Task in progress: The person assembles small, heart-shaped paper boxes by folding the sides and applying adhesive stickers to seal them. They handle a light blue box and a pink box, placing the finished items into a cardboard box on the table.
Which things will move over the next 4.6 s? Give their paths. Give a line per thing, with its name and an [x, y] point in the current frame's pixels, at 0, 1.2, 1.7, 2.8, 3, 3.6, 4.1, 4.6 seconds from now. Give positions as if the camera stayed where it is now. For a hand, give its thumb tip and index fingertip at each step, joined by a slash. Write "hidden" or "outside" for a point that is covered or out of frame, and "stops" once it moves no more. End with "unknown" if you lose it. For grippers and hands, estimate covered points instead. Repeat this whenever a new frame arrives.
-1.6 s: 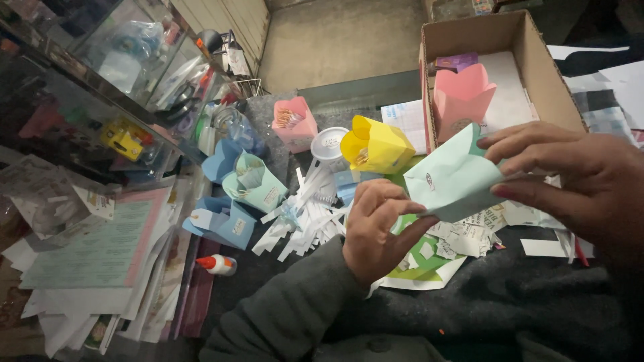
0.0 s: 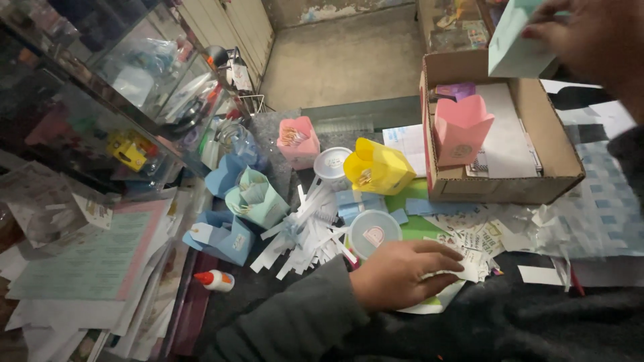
pink paper box with round sticker: [461, 130] [449, 130] [468, 141] [444, 230] [439, 220] [431, 209] [439, 224] [427, 229]
left hand: [453, 284]/[457, 271] [448, 291]/[451, 282] [424, 245]/[424, 218] [439, 254]/[402, 186] [436, 246]/[403, 189] [423, 262]/[433, 227] [438, 266]/[425, 201] [427, 273]/[428, 225]

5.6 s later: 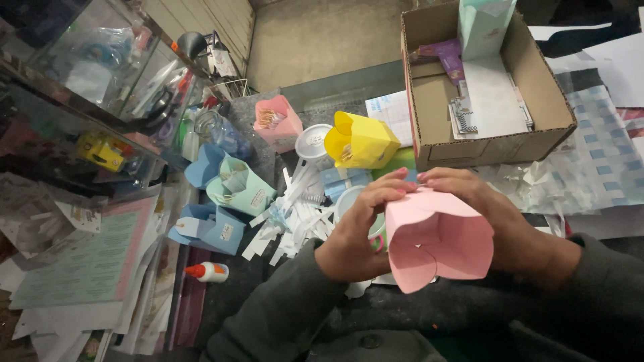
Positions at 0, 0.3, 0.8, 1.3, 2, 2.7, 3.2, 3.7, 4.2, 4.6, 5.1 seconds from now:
pink paper box with round sticker: [437, 237] [426, 203] [421, 175] [401, 173] [410, 169] [409, 170] [386, 156] [391, 156] [388, 158] [390, 159] [399, 165]
left hand: [419, 257]/[403, 193] [421, 244]/[393, 175] [404, 223]/[390, 186] [381, 212]/[382, 178] [392, 216]/[378, 178] [395, 218]/[385, 192] [380, 203]/[367, 182] [384, 204]/[370, 184] [381, 205]/[369, 183] [383, 207]/[369, 186] [386, 211]/[375, 186]
right hand: [433, 253]/[431, 183] [429, 230]/[429, 173] [440, 190]/[419, 177] [444, 212]/[436, 172] [445, 222]/[439, 157] [452, 208]/[439, 174] [426, 227]/[430, 211] [426, 228]/[426, 204] [440, 198]/[442, 198] [444, 205]/[446, 194] [447, 196]/[448, 192]

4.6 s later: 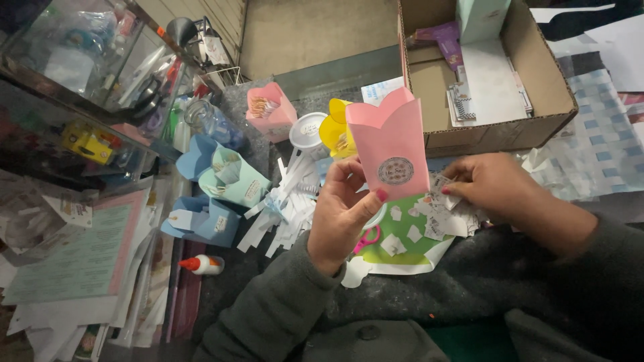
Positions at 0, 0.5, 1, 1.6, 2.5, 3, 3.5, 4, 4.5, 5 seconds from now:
pink paper box with round sticker: [388, 146] [397, 152] [399, 151] [446, 187] [445, 183] [445, 166] [424, 175] stops
small white printed sticker: [440, 183] [443, 174] [451, 159] [505, 150] [496, 154] [479, 156] [454, 174] [477, 142] [486, 139] [457, 172]
left hand: [381, 195]/[367, 174] [384, 200]/[373, 175] [386, 197]/[373, 173] [420, 230]/[410, 200] [436, 238]/[408, 188] [432, 236]/[406, 185] [434, 239]/[405, 181] [426, 231]/[403, 178] [419, 229]/[414, 184] [407, 220]/[403, 181]
right hand: [443, 193]/[446, 182] [447, 184]/[447, 180] [453, 163]/[467, 178] [507, 154]/[506, 165] [494, 164]/[492, 177] [482, 168]/[482, 175] [461, 185]/[459, 190] [479, 150]/[479, 154] [488, 149]/[482, 144] [465, 183]/[460, 154]

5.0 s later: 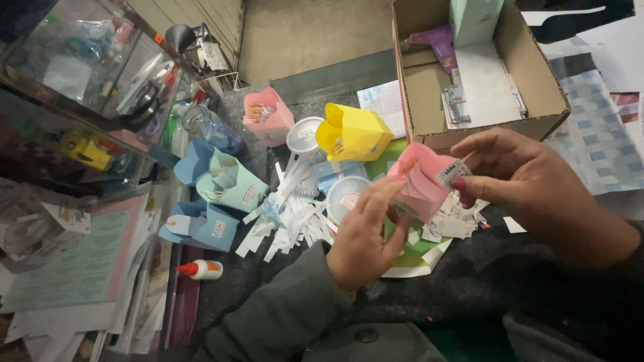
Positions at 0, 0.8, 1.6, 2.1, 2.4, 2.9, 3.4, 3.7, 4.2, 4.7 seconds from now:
pink paper box with round sticker: [423, 181] [414, 180] [409, 181] [411, 179] [406, 173] [406, 172] [406, 175] [406, 176] [406, 178] [408, 181]
small white printed sticker: [454, 174] [456, 167] [466, 148] [467, 148] [474, 166] hidden hidden hidden hidden hidden
left hand: [405, 222]/[401, 183] [419, 229]/[403, 187] [383, 214]/[383, 203] [387, 204]/[390, 191] [383, 202]/[386, 189] [384, 202]/[387, 191] [383, 202]/[386, 191] [383, 203]/[386, 193] [383, 204]/[387, 194] [384, 205]/[390, 188]
right hand: [461, 185]/[456, 156] [465, 177]/[461, 161] [480, 149]/[464, 146] [481, 151]/[461, 147] [477, 162]/[472, 158] [471, 186]/[464, 174] [453, 213]/[438, 190] [451, 213]/[435, 193] [454, 197]/[444, 181] [466, 202]/[462, 193]

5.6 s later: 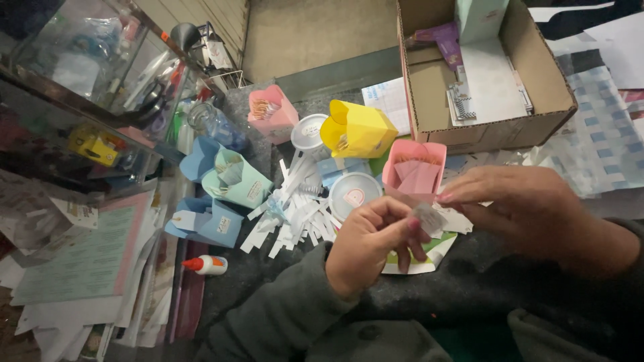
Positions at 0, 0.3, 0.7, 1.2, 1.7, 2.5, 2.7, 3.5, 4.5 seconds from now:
left hand: [411, 221]/[415, 224] [406, 218]/[405, 218] [408, 220]/[414, 223] [412, 220]/[414, 226] [422, 229]/[421, 227] [417, 235]/[410, 230] [420, 237]/[416, 231] [411, 224]/[412, 212] [424, 230]/[423, 226]
right hand: [460, 218]/[452, 205] [447, 222]/[441, 210] [447, 215]/[443, 221] [443, 243]/[430, 238] [444, 212]/[441, 213] [462, 195]/[456, 190] [449, 233]/[439, 217] [446, 207]/[434, 217] [435, 235]/[434, 224]

